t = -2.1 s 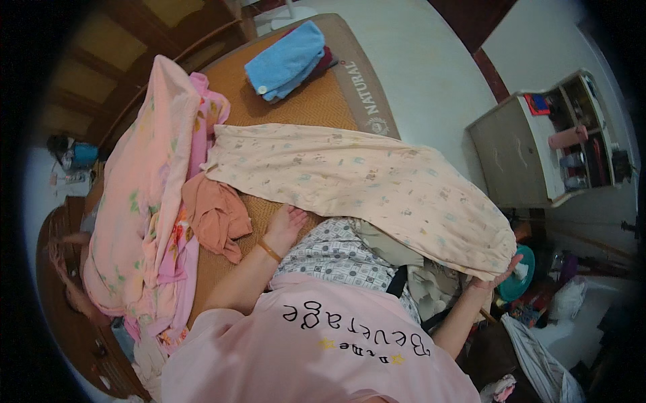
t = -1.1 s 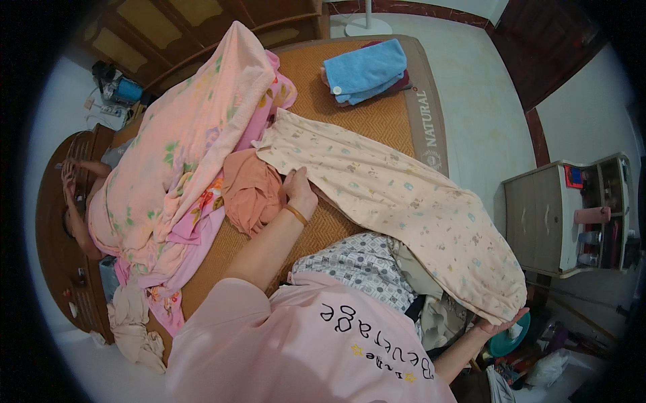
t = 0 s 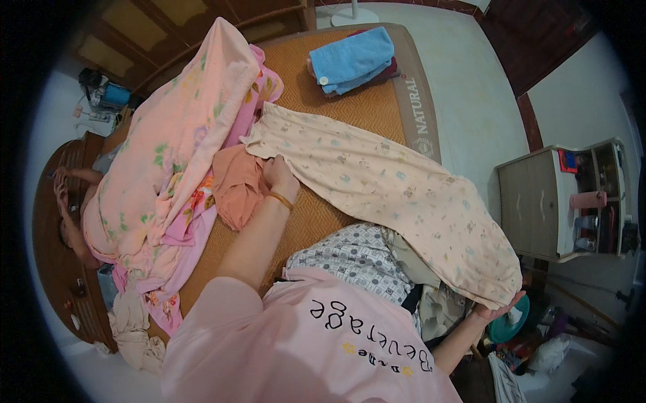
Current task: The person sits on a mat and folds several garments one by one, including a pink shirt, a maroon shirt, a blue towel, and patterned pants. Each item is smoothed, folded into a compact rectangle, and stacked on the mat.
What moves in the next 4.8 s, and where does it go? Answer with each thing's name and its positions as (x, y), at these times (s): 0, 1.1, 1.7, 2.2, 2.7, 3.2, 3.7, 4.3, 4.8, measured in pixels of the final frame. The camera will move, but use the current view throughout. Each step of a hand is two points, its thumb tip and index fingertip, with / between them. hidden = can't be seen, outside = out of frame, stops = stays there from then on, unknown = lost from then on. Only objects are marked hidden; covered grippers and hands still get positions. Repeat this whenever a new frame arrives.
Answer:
cream patterned pants: (394, 186) (428, 190) (403, 207) (400, 205) (406, 204) (410, 153) (393, 158) (429, 166) (429, 167)
left hand: (279, 152)/(277, 147) (250, 87)/(251, 91) (262, 139)/(260, 141) (255, 135)/(255, 140) (278, 137)/(280, 137) (210, 103)/(220, 96) (207, 112)/(215, 107) (402, 187)/(415, 176) (408, 201)/(412, 192)
right hand: (523, 292)/(514, 266) (577, 263)/(574, 245) (526, 293)/(522, 276) (524, 295)/(519, 278) (533, 290)/(528, 269) (554, 217)/(545, 201) (527, 196)/(516, 183) (518, 194)/(507, 180) (519, 188)/(508, 174)

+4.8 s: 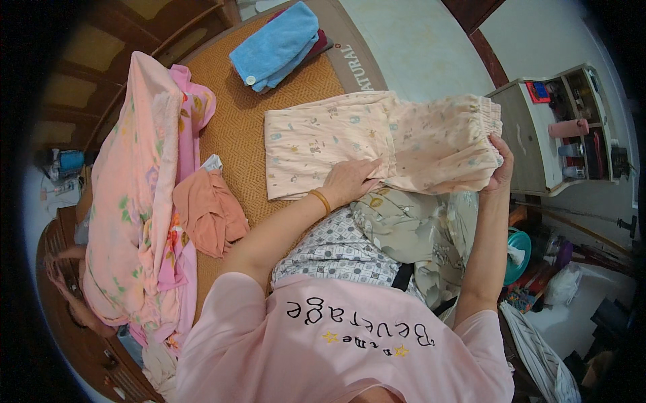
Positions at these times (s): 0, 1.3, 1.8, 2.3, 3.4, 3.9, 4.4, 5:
cream patterned pants: (384, 141) (303, 144) (329, 138) (333, 150) (271, 44) stops
salmon pink shirt: (210, 212) (210, 212) (210, 212) (210, 212) (210, 212) (210, 212) (211, 214) (281, 243)
left hand: (374, 176)/(376, 165) (250, 134)/(253, 121) (364, 157)/(357, 135) (321, 137)/(322, 134) (264, 59)/(270, 53) (242, 173)/(234, 166) (193, 194)/(191, 189) (284, 164)/(280, 151)
right hand: (491, 137)/(475, 123) (297, 146)/(300, 128) (363, 131)/(356, 134) (362, 136)/(359, 132) (374, 127)/(368, 127) (375, 128)/(370, 129) (374, 129)/(371, 130) (309, 162)/(298, 141)

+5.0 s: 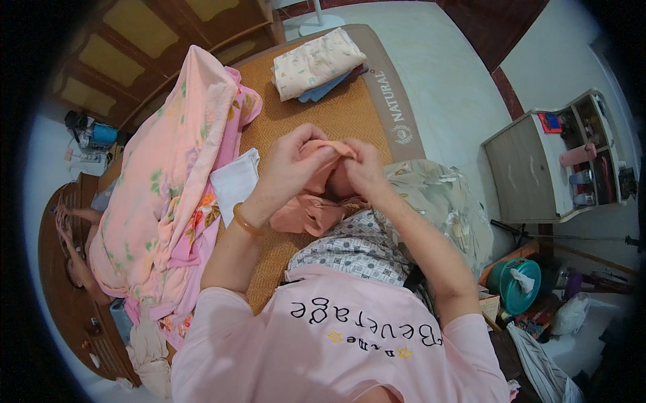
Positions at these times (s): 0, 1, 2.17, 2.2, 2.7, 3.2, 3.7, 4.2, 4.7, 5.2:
salmon pink shirt: (318, 191) (410, 138) (354, 115) (342, 126) (325, 146) (337, 156) (334, 154) (329, 155) (332, 151) (333, 146)
left hand: (323, 150)/(321, 140) (294, 59)/(301, 60) (254, 36)/(272, 24) (244, 49)/(262, 35) (229, 109)/(235, 100) (265, 188)/(257, 183) (272, 195)/(267, 197) (228, 203)/(233, 200) (252, 208)/(258, 204) (232, 193)/(237, 186)
right hand: (342, 158)/(334, 140) (529, 126)/(534, 116) (365, 218)/(360, 197) (342, 224)/(337, 202) (301, 230)/(297, 223) (431, 153)/(432, 156) (431, 156)/(433, 161) (432, 152)/(433, 159) (417, 142)/(424, 159) (423, 147)/(426, 161)

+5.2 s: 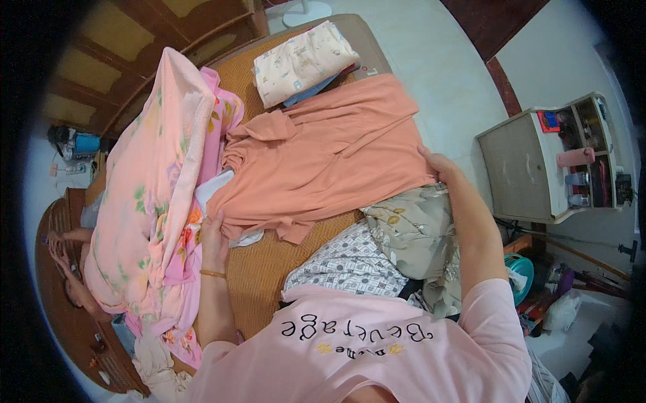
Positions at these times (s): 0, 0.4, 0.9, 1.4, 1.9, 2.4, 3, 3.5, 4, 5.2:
salmon pink shirt: (323, 156) (327, 157) (308, 210) (318, 172) (308, 155) (327, 183) (313, 185) (313, 185) (322, 189) (386, 184)
small white garment: (212, 189) (212, 189) (212, 189) (212, 189) (212, 189) (212, 189) (212, 189) (212, 189) (229, 209) (313, 172)
left hand: (220, 210)/(224, 200) (202, 201)/(208, 192) (106, 226)/(109, 210) (200, 153)/(201, 147) (185, 156)/(191, 145) (229, 240)/(235, 235) (241, 231)/(246, 228) (299, 238)/(313, 227) (234, 177)/(230, 166) (284, 114)/(282, 116)
right hand: (417, 147)/(420, 161) (428, 144)/(426, 144) (522, 173)/(500, 159) (436, 117)/(430, 117) (446, 98)/(438, 97) (455, 144)/(448, 144) (382, 182)/(380, 153) (309, 245)/(303, 215) (365, 184)/(357, 178) (317, 234)/(326, 193)

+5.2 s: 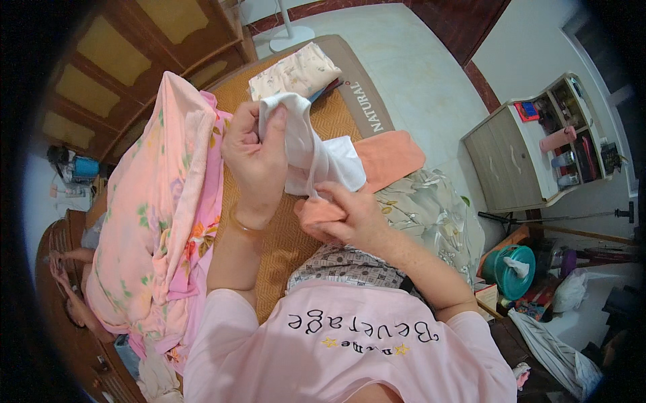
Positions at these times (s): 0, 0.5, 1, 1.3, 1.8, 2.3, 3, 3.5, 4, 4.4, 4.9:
cream patterned pants: (296, 74) (296, 74) (296, 74) (296, 74) (296, 74) (296, 74) (296, 74) (296, 77) (359, 162) (362, 163) (379, 149)
salmon pink shirt: (371, 169) (382, 173) (391, 188) (380, 167) (229, 260) (260, 167) (304, 183) (303, 206) stops
small white garment: (308, 149) (305, 148) (319, 150) (359, 134) (207, 220) (269, 136) (330, 162) (278, 162) stops
left hand: (282, 110)/(280, 113) (263, 104)/(265, 109) (245, 120)/(249, 120) (361, 227)/(378, 186) (114, 185)/(108, 172) (149, 139)/(158, 118) (232, 142)/(209, 147) (314, 110)/(310, 109) (336, 182)/(332, 160) (340, 158)/(328, 146) (355, 160)/(352, 149)
right hand: (315, 222)/(321, 185) (340, 188)/(352, 163) (408, 148)/(398, 140) (413, 116)/(394, 112) (282, 201)/(264, 187) (368, 171)/(352, 159) (369, 178)/(368, 157) (384, 157)/(378, 150) (433, 160)/(414, 148) (403, 175)/(422, 159) (366, 169)/(377, 146)

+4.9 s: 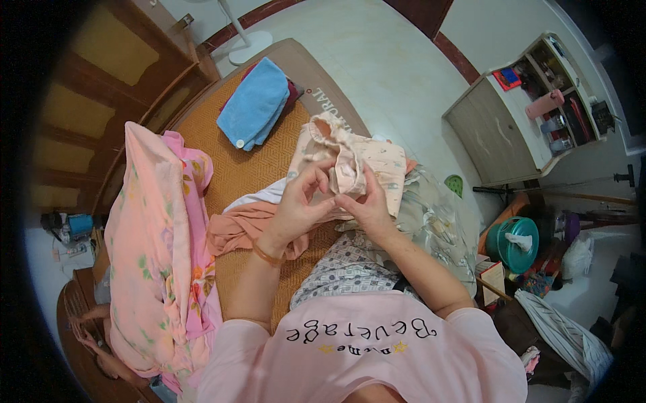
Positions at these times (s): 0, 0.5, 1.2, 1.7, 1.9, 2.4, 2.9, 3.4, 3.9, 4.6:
cream patterned pants: (351, 166) (352, 177) (276, 161) (311, 172) (317, 196) (311, 196) (302, 215) stops
blue towel: (253, 104) (253, 104) (253, 104) (253, 104) (253, 104) (253, 104) (247, 101) (252, 74) (294, 153) (297, 180)
left hand: (326, 189)/(321, 179) (313, 176)/(309, 158) (74, 163)/(76, 128) (169, 232)/(159, 224) (218, 245)/(209, 236) (240, 169)/(228, 160) (207, 100)/(205, 98) (95, 53)/(117, 24) (152, 229)/(156, 215) (238, 173)/(227, 169)
right hand: (341, 194)/(349, 163) (323, 230)/(323, 200) (373, 152)/(350, 144) (430, 128)/(411, 118) (403, 131)/(388, 127) (404, 177)/(403, 165) (401, 193)/(402, 181) (298, 191)/(287, 174) (412, 121)/(391, 109) (330, 196)/(329, 166)

